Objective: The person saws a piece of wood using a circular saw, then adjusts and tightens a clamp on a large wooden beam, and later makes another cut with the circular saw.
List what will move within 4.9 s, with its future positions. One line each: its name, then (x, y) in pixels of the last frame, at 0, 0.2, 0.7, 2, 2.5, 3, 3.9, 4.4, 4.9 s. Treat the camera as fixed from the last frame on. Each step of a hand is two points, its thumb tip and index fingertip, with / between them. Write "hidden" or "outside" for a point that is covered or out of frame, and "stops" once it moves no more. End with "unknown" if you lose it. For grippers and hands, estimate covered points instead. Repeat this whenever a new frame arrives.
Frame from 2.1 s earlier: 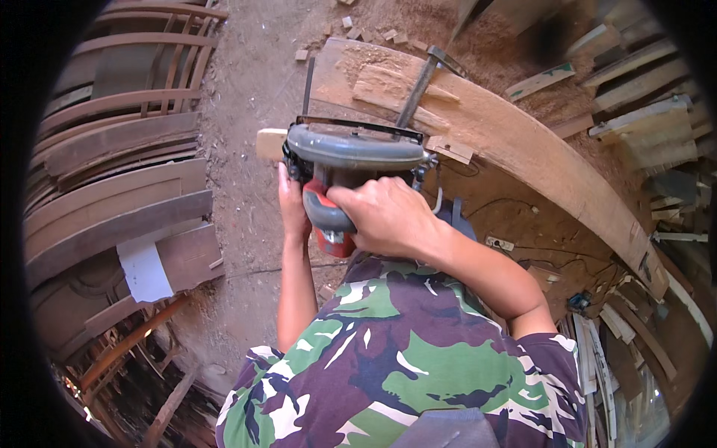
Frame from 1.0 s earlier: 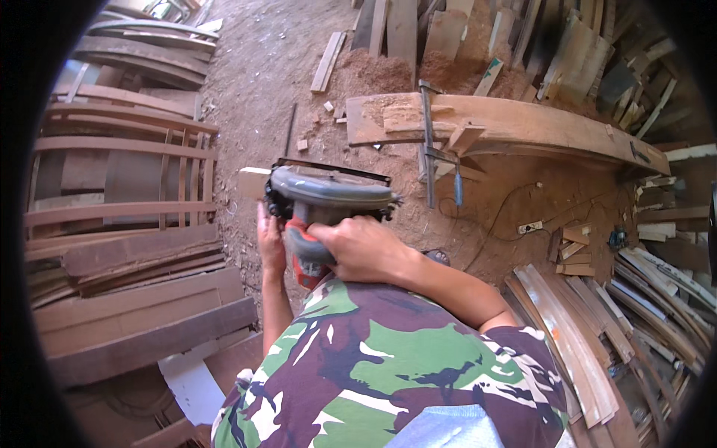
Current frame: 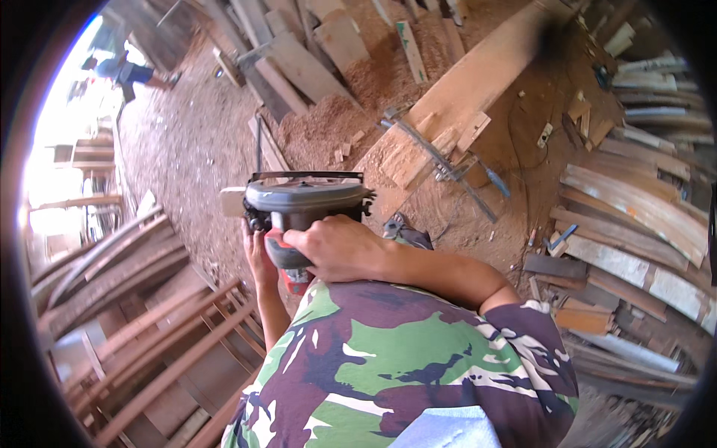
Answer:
red and grey circular saw: (300, 213) (343, 176) (415, 155) (427, 137) (428, 135) (429, 132) (437, 126) (447, 117) (463, 106)
left hand: (255, 232)/(250, 218) (293, 162)/(284, 142) (415, 115)/(426, 100) (440, 109)/(456, 103) (440, 101)/(455, 95) (445, 97)/(458, 94) (451, 92)/(465, 92) (463, 89)/(473, 88) (470, 76)/(480, 81)
right hand: (307, 264)/(300, 242) (332, 221)/(333, 189) (391, 164)/(407, 160) (406, 124)/(419, 130) (397, 125)/(419, 123) (399, 121)/(416, 124) (407, 115)/(427, 114) (414, 104)/(437, 104) (439, 84)/(455, 89)

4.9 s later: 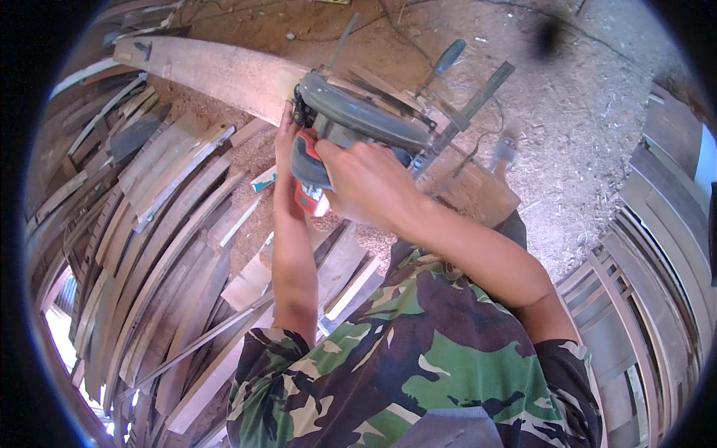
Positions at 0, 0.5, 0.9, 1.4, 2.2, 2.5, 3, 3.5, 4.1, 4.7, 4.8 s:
red and grey circular saw: (347, 129) (298, 110) (386, 219) (555, 205) (618, 3) hidden outside outside (203, 65) (207, 71) (206, 72)
left hand: (298, 123)/(298, 107) (257, 117)/(263, 109) (331, 234)/(311, 216) (491, 210)/(454, 191) (383, 108)/(374, 126) (383, 112)/(381, 126) (392, 116)/(388, 133) (400, 121)/(391, 140) (410, 109)/(394, 136) (394, 14)/(389, 41) (389, 16)/(385, 41)
right hand: (335, 185)/(334, 161) (282, 159)/(269, 135) (429, 287)/(399, 260) (593, 249)/(585, 230) (639, 34)/(635, 25) unknown

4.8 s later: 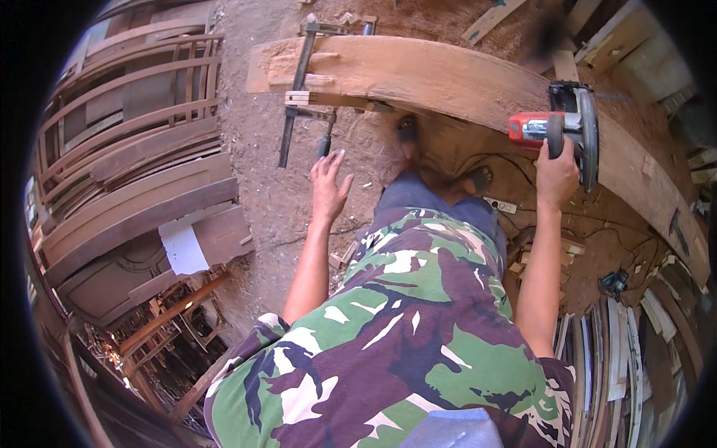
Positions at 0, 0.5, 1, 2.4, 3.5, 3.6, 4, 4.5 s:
metal bar clamp with blue handle: (292, 112) (302, 113) (310, 113) (312, 110) (294, 112) (289, 114) stops
short wood piece with slotted end: (310, 100) (310, 100) (314, 101) (315, 99) (481, 190) (507, 214) hidden hidden
left hand: (350, 176)/(342, 152) (343, 158)/(329, 151) (353, 154)/(346, 158) (349, 140)/(349, 138) (331, 131)/(334, 127) (327, 127)/(332, 131) (321, 128)/(324, 134) (329, 133)/(332, 141)
right hand: (547, 142)/(561, 135) (430, 114)/(442, 84) (325, 110)/(325, 94) (327, 105)/(327, 91) (484, 211)/(496, 197) (511, 236)/(523, 227) (515, 273)/(528, 273) (440, 175)/(445, 174)

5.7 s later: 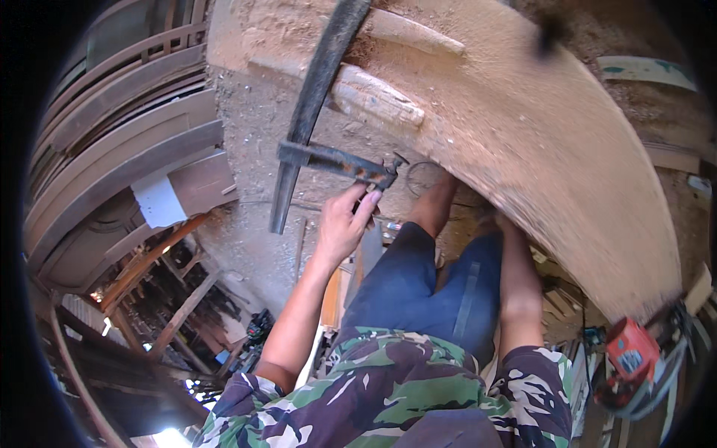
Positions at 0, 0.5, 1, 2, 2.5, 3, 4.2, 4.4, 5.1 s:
metal bar clamp with blue handle: (295, 153) (341, 114) (356, 102) (364, 94) (359, 99) (371, 88) (351, 106) (351, 110) (355, 113)
short wood piece with plain end: hidden (366, 407) (249, 437) (281, 234) (324, 214) (343, 215) (432, 158) (427, 158) (429, 168)
left hand: (379, 192)/(372, 202) (394, 171)/(400, 163) (402, 159)/(409, 151) (401, 185)/(398, 171) (396, 193)/(403, 187) (402, 187)/(383, 165) (401, 199)/(385, 178) (400, 202)/(382, 179) (395, 209)/(385, 190)
right hand: (499, 194)/(503, 178) (480, 278)/(506, 249) (427, 272)/(447, 229) (397, 160)/(409, 140) (413, 148)/(425, 127) (406, 154)/(426, 125) (432, 136)/(469, 120) (408, 134)/(440, 128) (444, 144)/(441, 132)

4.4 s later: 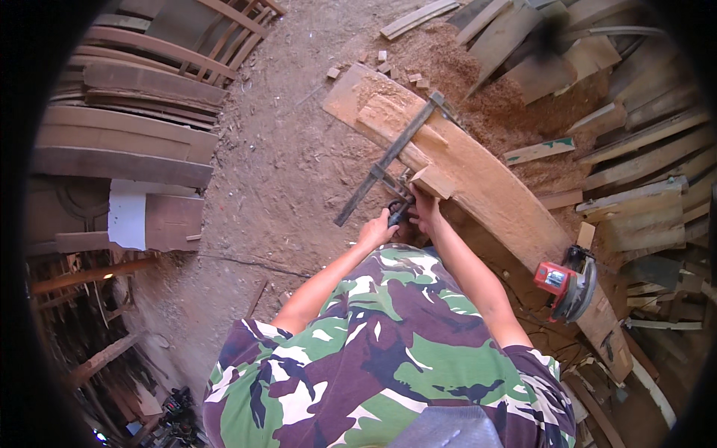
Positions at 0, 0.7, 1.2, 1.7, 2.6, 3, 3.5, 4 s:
left hand: (397, 228)/(386, 215) (394, 231)/(387, 222) (400, 231)/(396, 230) (399, 228)/(405, 227) (396, 220)/(400, 218) (388, 219)/(382, 214) (373, 186)/(361, 167) (357, 192)/(353, 179)
right hand: (411, 185)/(420, 189) (426, 193)/(421, 190) (425, 205)/(422, 197) (511, 262)/(514, 249) (557, 276)/(562, 266) (526, 244)/(528, 233) (420, 222)/(415, 223) (376, 210)/(379, 217)

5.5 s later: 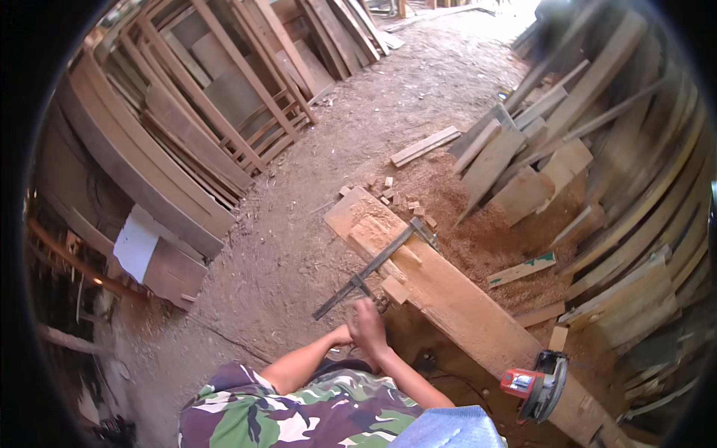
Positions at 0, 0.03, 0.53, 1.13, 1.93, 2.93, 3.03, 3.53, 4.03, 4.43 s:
red and grey circular saw: (536, 386) (536, 386) (536, 386) (536, 386) (538, 380) (423, 354) (425, 352) (419, 348) (410, 347) (409, 341)
metal bar clamp with blue handle: (357, 281) (358, 281) (372, 275) (372, 271) (352, 279) stops
left hand: (360, 337)/(360, 331) (363, 337)/(364, 335) (376, 336)/(381, 338) (368, 324)/(364, 322) (358, 351)/(336, 331) (375, 329)/(365, 309) (375, 326)/(367, 308) (370, 324)/(360, 304) (361, 322)/(354, 308) (359, 311)/(355, 297)
right hand: (348, 313)/(352, 306) (344, 307)/(345, 296) (335, 298)/(340, 278) (333, 295)/(337, 273) (523, 387)/(536, 384) (428, 383)/(435, 366) (427, 380)/(434, 363) (417, 378)/(426, 359) (414, 381)/(418, 362) (407, 385)/(408, 362)

